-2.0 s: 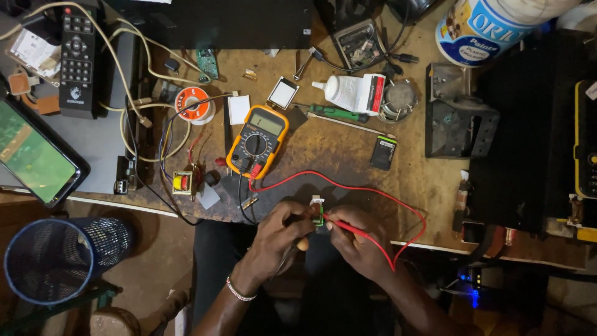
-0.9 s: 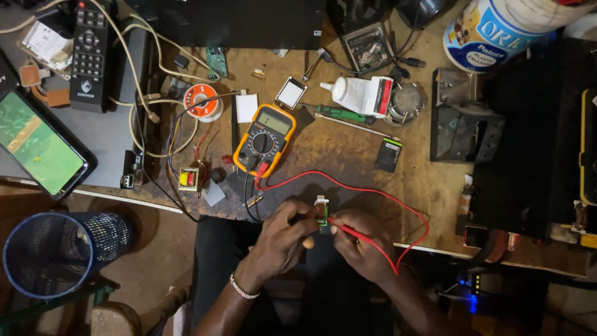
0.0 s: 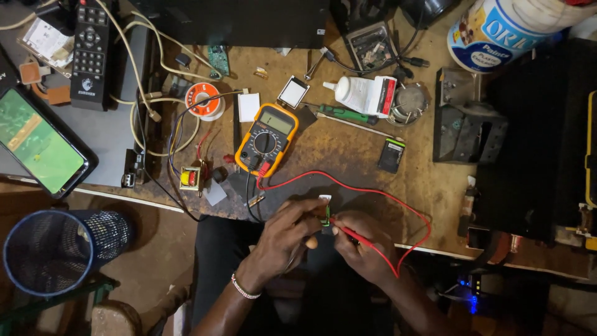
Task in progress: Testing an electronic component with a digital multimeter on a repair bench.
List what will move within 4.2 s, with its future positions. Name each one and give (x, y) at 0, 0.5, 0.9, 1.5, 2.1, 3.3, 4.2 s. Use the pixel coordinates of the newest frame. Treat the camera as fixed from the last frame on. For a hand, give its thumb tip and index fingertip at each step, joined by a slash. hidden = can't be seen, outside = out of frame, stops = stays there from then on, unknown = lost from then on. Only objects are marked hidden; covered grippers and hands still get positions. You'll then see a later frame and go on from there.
red multimeter probe: (354, 234) (353, 236) (355, 237) (353, 237) (352, 237) (353, 236) (360, 218)
small green circuit board with white USB end: (325, 213) (325, 212) (326, 213) (325, 212) (326, 211) (323, 218) (322, 230)

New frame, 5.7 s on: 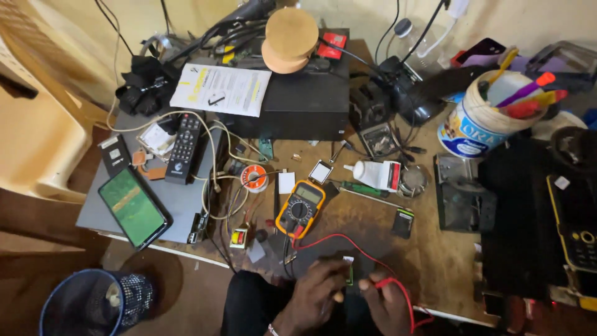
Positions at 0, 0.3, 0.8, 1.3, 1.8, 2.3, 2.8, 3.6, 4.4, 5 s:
red multimeter probe: (383, 283) (380, 284) (386, 285) (382, 282) (437, 267) (377, 286) stops
right hand: (365, 284)/(367, 284) (371, 281)/(363, 273) (369, 279)/(362, 283) (369, 283)/(365, 275) (424, 267)/(423, 268) (362, 284)/(358, 280) stops

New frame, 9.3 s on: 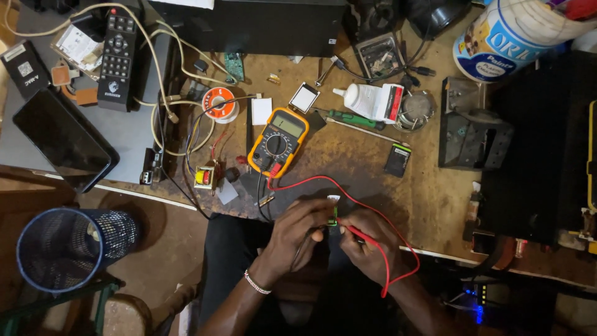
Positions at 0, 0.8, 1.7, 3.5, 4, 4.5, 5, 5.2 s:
red multimeter probe: (360, 234) (360, 234) (377, 238) (368, 245) (372, 253) (386, 231) (379, 216) (377, 215)
black multimeter probe: (307, 238) (309, 239) (303, 244) (360, 232) (365, 238) (375, 219) (370, 207) (368, 205)
small white packet: hidden hidden hidden hidden outside (288, 292) (330, 228) hidden
left hand: (318, 239)/(333, 217) (321, 239)/(332, 225) (320, 241)/(333, 224) outside outside (296, 301)/(294, 286) (344, 233)/(342, 224) (367, 223)/(367, 209)
right hand: (348, 225)/(342, 224) (346, 225)/(343, 226) (360, 228)/(348, 226) (351, 226)/(349, 215) (355, 232)/(349, 219) (360, 211)/(355, 200) (359, 204)/(351, 197) (356, 202)/(352, 192)

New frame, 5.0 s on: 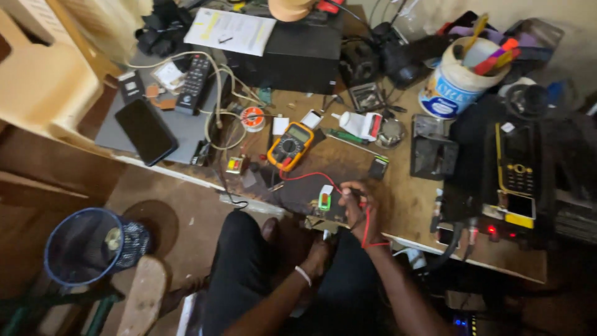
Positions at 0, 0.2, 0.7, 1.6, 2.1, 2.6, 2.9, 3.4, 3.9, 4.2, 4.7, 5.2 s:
red multimeter probe: (363, 203) (361, 203) (356, 205) (350, 211) (331, 240) (364, 216) (363, 215) (354, 211) (352, 212) (348, 211) stops
black multimeter probe: (356, 196) (355, 195) (351, 196) (344, 203) (316, 224) (301, 210) (299, 201) (297, 204) (301, 207) (302, 210) (305, 218) (303, 216)
left hand: (339, 239)/(338, 231) (358, 229)/(359, 218) (363, 230)/(364, 225) (306, 269)/(311, 271) (315, 241)/(325, 220) (309, 214)/(316, 202) (312, 205)/(315, 196) (309, 201)/(317, 194) (311, 202)/(316, 199) (312, 206)/(316, 202) (315, 215)/(316, 211) (314, 210)/(315, 207)
right hand: (347, 192)/(342, 189) (345, 191)/(343, 185) (340, 193)/(338, 189) (336, 200)/(333, 193) (321, 233)/(323, 225) (356, 208)/(347, 194) (358, 207)/(347, 200) (340, 203)/(342, 196) (336, 207)/(338, 204) stops

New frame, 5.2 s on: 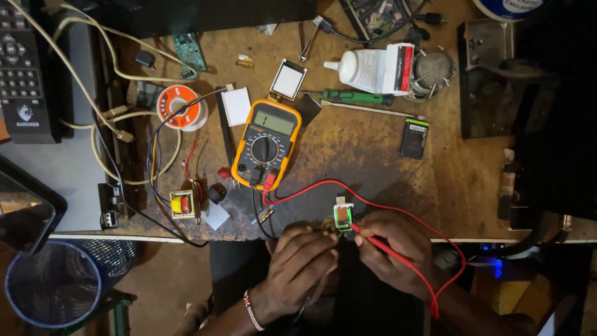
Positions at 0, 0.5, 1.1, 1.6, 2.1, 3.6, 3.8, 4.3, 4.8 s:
black multimeter probe: (320, 280) (315, 283) (314, 285) (315, 288) (323, 286) (341, 272) (340, 272) (338, 273) (333, 276)
left hand: (334, 264)/(335, 257) (335, 262)/(334, 256) (335, 263)/(335, 258) (326, 268)/(338, 257) (334, 259)/(339, 255) (343, 249)/(344, 237) stops

